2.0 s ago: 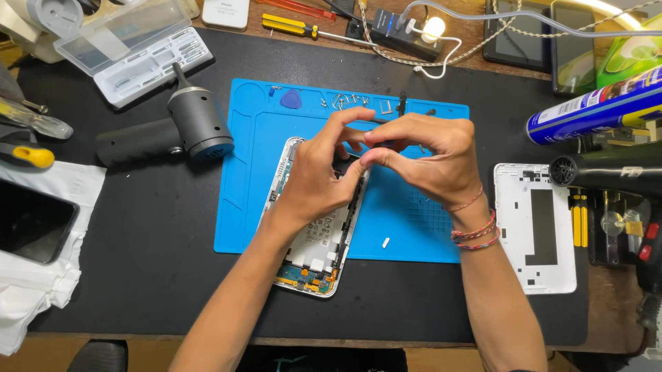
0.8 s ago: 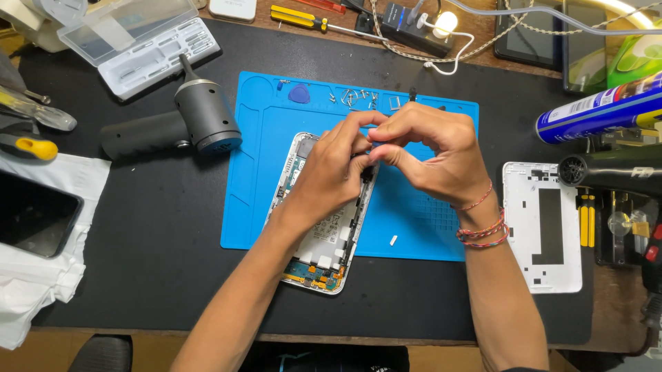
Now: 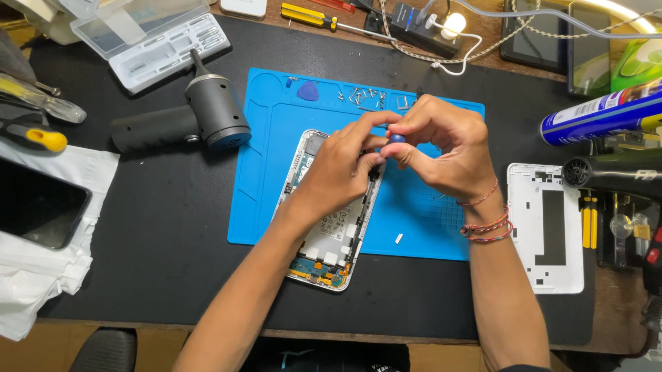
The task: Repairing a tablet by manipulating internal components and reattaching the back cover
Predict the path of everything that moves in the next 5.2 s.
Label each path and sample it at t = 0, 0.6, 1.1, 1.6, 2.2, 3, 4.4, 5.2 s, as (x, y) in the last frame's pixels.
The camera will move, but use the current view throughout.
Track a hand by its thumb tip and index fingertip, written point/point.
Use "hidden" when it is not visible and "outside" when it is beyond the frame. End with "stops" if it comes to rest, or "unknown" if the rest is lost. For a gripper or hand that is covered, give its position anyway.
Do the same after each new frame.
blue precision screwdriver: (395, 139) (391, 140) (398, 134) (438, 127) (495, 167) (494, 168) (458, 168) (457, 169)
left hand: (388, 153)/(402, 117) (383, 154)/(394, 122) (384, 162)/(393, 126) (367, 155)/(397, 131) (373, 158)/(405, 145) (381, 163)/(404, 153) (407, 174)/(408, 172) (407, 175)/(406, 175)
right hand: (385, 149)/(389, 129) (389, 142)/(384, 126) (390, 137)/(401, 120) (454, 112)/(471, 106) (520, 149)/(525, 150) (515, 150)/(525, 150) (489, 155)/(495, 153) (485, 155)/(492, 155)

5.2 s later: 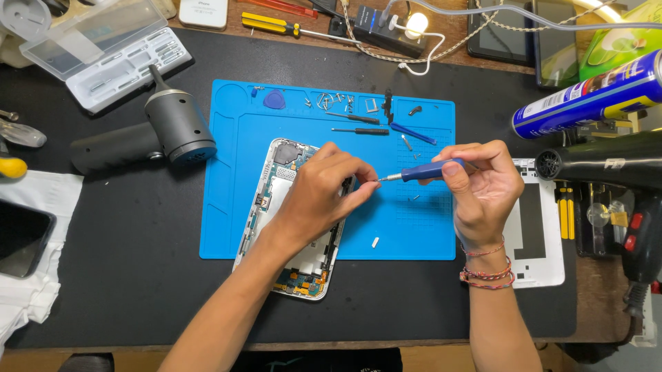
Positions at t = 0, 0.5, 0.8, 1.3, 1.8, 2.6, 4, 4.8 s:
blue precision screwdriver: (423, 172) (423, 172) (421, 171) (401, 184) (307, 299) (274, 322) (238, 369) (252, 344)
left hand: (375, 181)/(373, 181) (375, 181)/(373, 180) (374, 182)/(373, 181) (316, 178)/(318, 167) (234, 272)/(255, 276) (228, 275)/(246, 285) (276, 328)/(271, 322) (272, 332)/(253, 270)
right hand: (448, 157)/(456, 156) (448, 158)/(456, 157) (447, 159)/(457, 158) (418, 173)/(427, 166) (309, 298)/(316, 279) (265, 320)/(271, 309) (248, 361)/(233, 371) (237, 354)/(247, 336)

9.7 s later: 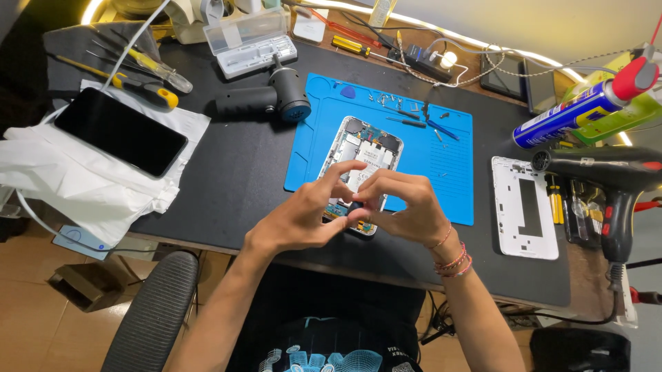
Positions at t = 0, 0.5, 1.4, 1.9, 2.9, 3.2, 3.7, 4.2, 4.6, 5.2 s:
blue precision screwdriver: (356, 208) (356, 214) (397, 191) (485, 152) (478, 156) (481, 157) (481, 158) (486, 158) stops
left hand: (353, 225)/(367, 165) (350, 227)/(366, 169) (328, 202)/(352, 171) (391, 174)/(419, 164) (431, 171)/(441, 168) (434, 172)/(443, 167) (441, 171)/(445, 166) (452, 163)/(451, 159) (456, 160)/(457, 158) (455, 159)/(456, 157)
right hand: (349, 212)/(356, 202) (350, 222)/(353, 210) (397, 193)/(402, 175) (504, 144)/(513, 138) (482, 148)/(494, 147) (492, 147)/(501, 148) (501, 148)/(506, 150) (513, 148)/(515, 150) stops

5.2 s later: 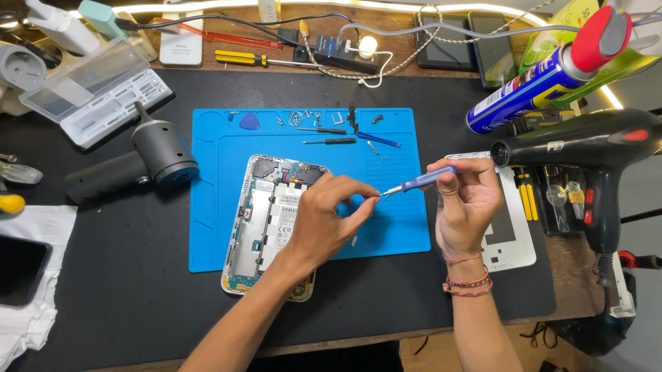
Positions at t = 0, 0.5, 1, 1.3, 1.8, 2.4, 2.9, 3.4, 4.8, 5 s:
blue precision screwdriver: (419, 181) (419, 181) (377, 203) (307, 271) (279, 321) (264, 326) (263, 331) (252, 347) (248, 357) (255, 346)
left hand: (376, 197)/(377, 194) (374, 198)/(373, 188) (276, 230)/(286, 221) (241, 273)/(262, 267) (243, 292)/(258, 292) (221, 289)/(249, 292) (280, 327)/(270, 317) (273, 329)/(266, 318) (270, 337)/(262, 289) (274, 334)/(253, 284)
right hand: (450, 168)/(453, 164) (446, 172)/(454, 164) (391, 192)/(403, 181) (306, 271)/(314, 249) (278, 321)/(279, 305) (262, 328)/(263, 312) (254, 331)/(263, 323) (250, 348)/(257, 342) (248, 354)/(240, 356) (243, 358)/(251, 341)

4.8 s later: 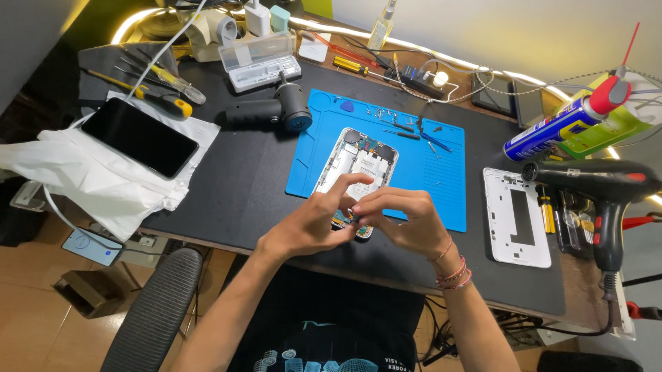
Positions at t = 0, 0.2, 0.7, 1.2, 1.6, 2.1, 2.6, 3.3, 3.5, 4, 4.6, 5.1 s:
blue precision screwdriver: (358, 217) (362, 214) (363, 215) (362, 214) (363, 212) (361, 210) (357, 209) (426, 180) (421, 178) hidden hidden hidden
left hand: (359, 227)/(372, 180) (364, 224)/(366, 176) (364, 227)/(362, 174) (356, 228)/(359, 166) (350, 223)/(352, 157) (324, 209)/(336, 158) (326, 225)/(345, 174) (350, 244)/(380, 180) (346, 230)/(367, 172) (339, 235)/(352, 156) (317, 220)/(321, 165) (313, 217)/(317, 185)
right hand: (357, 216)/(354, 214) (352, 220)/(359, 210) (358, 217)/(366, 209) (360, 215)/(364, 208) (366, 208)/(364, 196) (364, 206)/(363, 195) (359, 205)/(358, 194) (434, 187)/(439, 181) (425, 188)/(425, 183) (384, 186)/(390, 159) (358, 205)/(381, 146) (358, 206)/(380, 151)

